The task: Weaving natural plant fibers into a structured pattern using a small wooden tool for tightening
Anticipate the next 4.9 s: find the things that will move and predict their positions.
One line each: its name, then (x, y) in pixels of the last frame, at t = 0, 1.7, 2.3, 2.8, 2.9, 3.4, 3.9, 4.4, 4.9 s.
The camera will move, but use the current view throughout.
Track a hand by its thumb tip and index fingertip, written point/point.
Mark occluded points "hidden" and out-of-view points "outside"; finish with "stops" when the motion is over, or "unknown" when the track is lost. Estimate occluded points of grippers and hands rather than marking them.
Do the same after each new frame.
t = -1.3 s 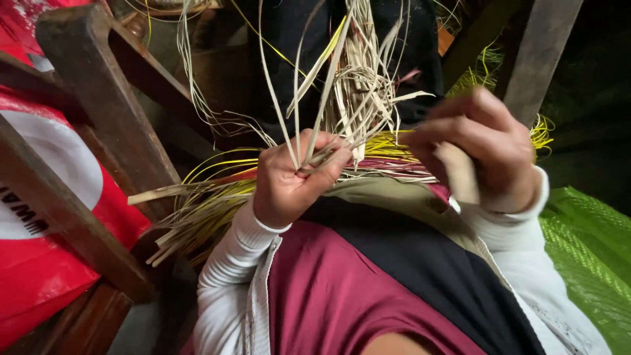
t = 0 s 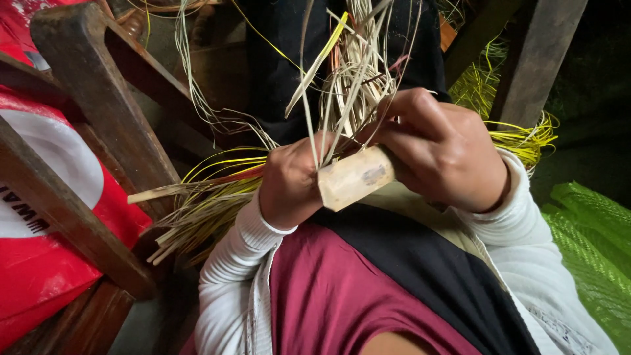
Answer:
flat wooden tool: (363, 176) (426, 100) (343, 112) (351, 120) (350, 121) (366, 98) (347, 98) (343, 134) (400, 80)
bunch of split pale fiber strips: (327, 128) (306, 112) (300, 112) (320, 131) (313, 132) (232, 115) (333, 106) (313, 129) (283, 138)
left hand: (358, 166)/(335, 162) (335, 138)/(341, 124) (325, 144)/(340, 140) (344, 155)/(351, 153) (336, 154)/(332, 176) (261, 144)/(285, 98) (353, 148)/(334, 124) (334, 164)/(339, 159) (308, 168)/(314, 169)
right hand: (379, 143)/(373, 127) (430, 146)/(457, 91) (355, 159)/(346, 119) (356, 136)/(358, 153) (358, 128)/(362, 151) (361, 112)/(375, 124) (353, 126)/(381, 135) (349, 142)/(344, 161) (403, 89)/(396, 108)

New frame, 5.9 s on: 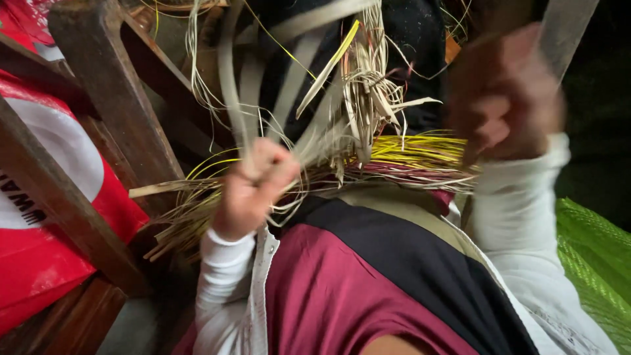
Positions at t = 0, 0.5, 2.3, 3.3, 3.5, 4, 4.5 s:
flat wooden tool: (490, 69) (414, 151) hidden (405, 82) (338, 160) (351, 178) (467, 70)
bunch of split pale fiber strips: (274, 123) (294, 108) (362, 187) (347, 184) stops
tied bundle of pale fibers: (363, 74) (363, 74) (363, 74) (363, 74) (376, 68) (363, 70) (341, 86)
left hand: (294, 164)/(294, 174) (301, 142)/(306, 97) (93, 190)/(99, 201) (335, 72)/(312, 71) (378, 92)/(319, 82) (352, 106)/(335, 72) (339, 124)/(306, 72)
right hand: (488, 63)/(478, 89) (377, 183)/(371, 171) unknown

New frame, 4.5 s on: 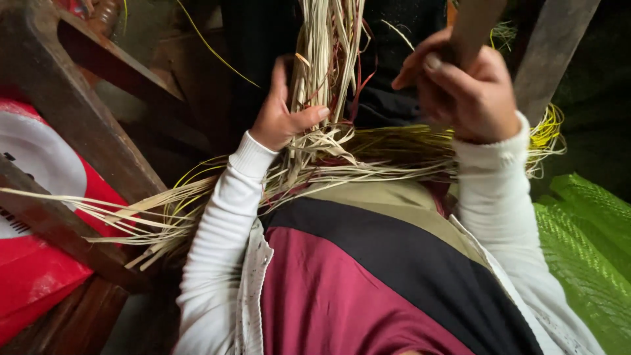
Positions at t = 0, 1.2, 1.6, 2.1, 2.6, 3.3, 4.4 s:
flat wooden tool: (465, 44) (394, 67) (390, 70) (392, 66) (411, 55) (426, 55) (502, 89)
tied bundle of pale fibers: (320, 69) (326, 72) (329, 70) (335, 78) (311, 74) (319, 81) (319, 81)
left hand: (325, 108)/(287, 49) (331, 108)/(298, 46) (334, 111)/(303, 50) (347, 130)/(310, 60) (292, 101)/(292, 37) (276, 160)/(263, 137) (233, 86)/(226, 68)
right hand: (428, 62)/(413, 63) (362, 84)/(364, 84) (357, 91)/(360, 85) (357, 87)/(371, 53) (388, 79)/(405, 83) (400, 64)/(398, 45) (513, 46)/(495, 45)

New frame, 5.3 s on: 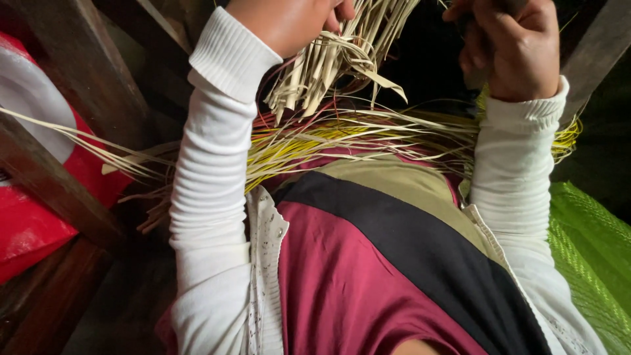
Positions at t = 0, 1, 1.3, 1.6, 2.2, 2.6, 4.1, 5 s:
flat wooden tool: (498, 20) (478, 23) (460, 27) (482, 23) (480, 31) (482, 27) (449, 10) (509, 31)
tied bundle of pale fibers: (340, 47) (391, 3) (385, 11) (386, 45) (386, 60) (414, 21) stops
pale fiber strip: hidden hidden (413, 55) (437, 47) (443, 34) (431, 24) (396, 23) (414, 92)
left hand: (347, 6)/(350, 23) (418, 78)/(396, 56) (417, 76)/(394, 78) (393, 10)/(405, 1) outside outside (378, 37)/(368, 48) (393, 135)/(416, 121)
right hand: outside/(461, 16) (429, 38)/(434, 25) (416, 50)/(427, 42) (438, 40)/(439, 36) (438, 40)/(443, 35) (437, 40)/(447, 23) (401, 27)/(412, 40) (458, 45)/(453, 67)

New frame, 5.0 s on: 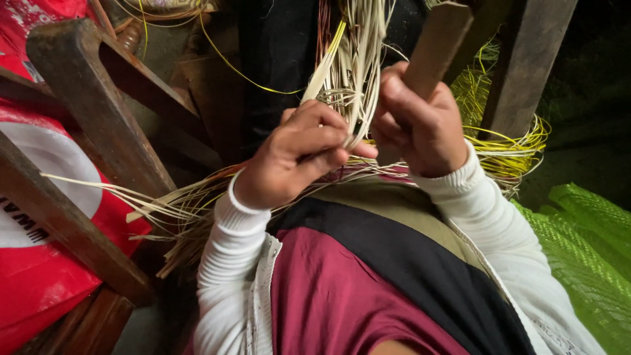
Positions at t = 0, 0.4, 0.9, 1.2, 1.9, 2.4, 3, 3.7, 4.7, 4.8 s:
flat wooden tool: (426, 69) (401, 83) (440, 94) (368, 79) (381, 98) outside (380, 123) (393, 23) (413, 47) (351, 159)
pale fiber strip: (363, 123) (332, 98) (344, 116) (328, 101) (340, 116) (359, 114) (334, 134) (357, 130) (349, 145) (351, 144)
left hand: (348, 158)/(367, 145) (311, 119)/(327, 126) (340, 130)/(331, 140) (352, 127)/(353, 102) (347, 143)/(342, 142) (355, 159)/(338, 179) (336, 144)/(317, 167) (351, 166)/(333, 183) (353, 176)/(338, 182) (352, 176)/(346, 169)
right hand: (389, 84)/(394, 100) (352, 107)/(348, 108) (400, 104)/(359, 104) (332, 86)/(345, 55) (352, 114)/(357, 113) outside/(396, 15) (340, 130)/(345, 124) (360, 39)/(353, 44) (383, 91)/(360, 100) (331, 151)/(349, 154)

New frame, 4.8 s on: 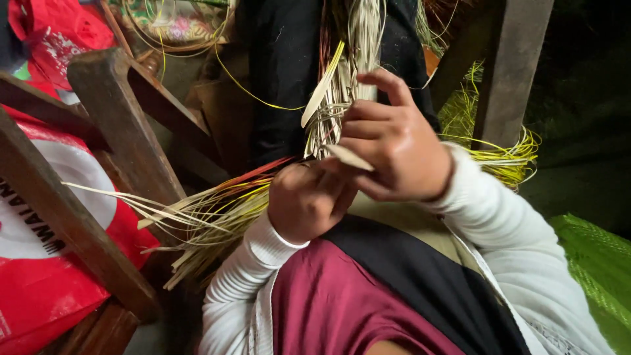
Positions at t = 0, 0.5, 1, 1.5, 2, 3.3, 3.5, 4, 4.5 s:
flat wooden tool: (350, 160) (378, 22) (337, 140) (457, 31) (426, 133) (425, 158) (422, 189) (428, 40) (326, 108)
pale fiber strip: (351, 150) (358, 147) (329, 164) (323, 126) (351, 153) (347, 149) (354, 155) (363, 166) (348, 183)
left hand: (353, 179)/(347, 173) (355, 187)/(342, 198) (341, 179)/(335, 188) (311, 163)/(328, 183) (353, 175)/(370, 194) (336, 188)/(360, 191) (363, 191)/(383, 210) (342, 200)/(340, 210) (359, 207)/(344, 217)
right hand: (332, 151)/(348, 156) (361, 12)/(389, 47) (315, 146)/(327, 139) (424, 23)/(379, 18) (377, 122)/(353, 136) (431, 197)/(369, 146) (397, 200)/(367, 163) (420, 56)/(421, 44) (306, 112)/(325, 118)

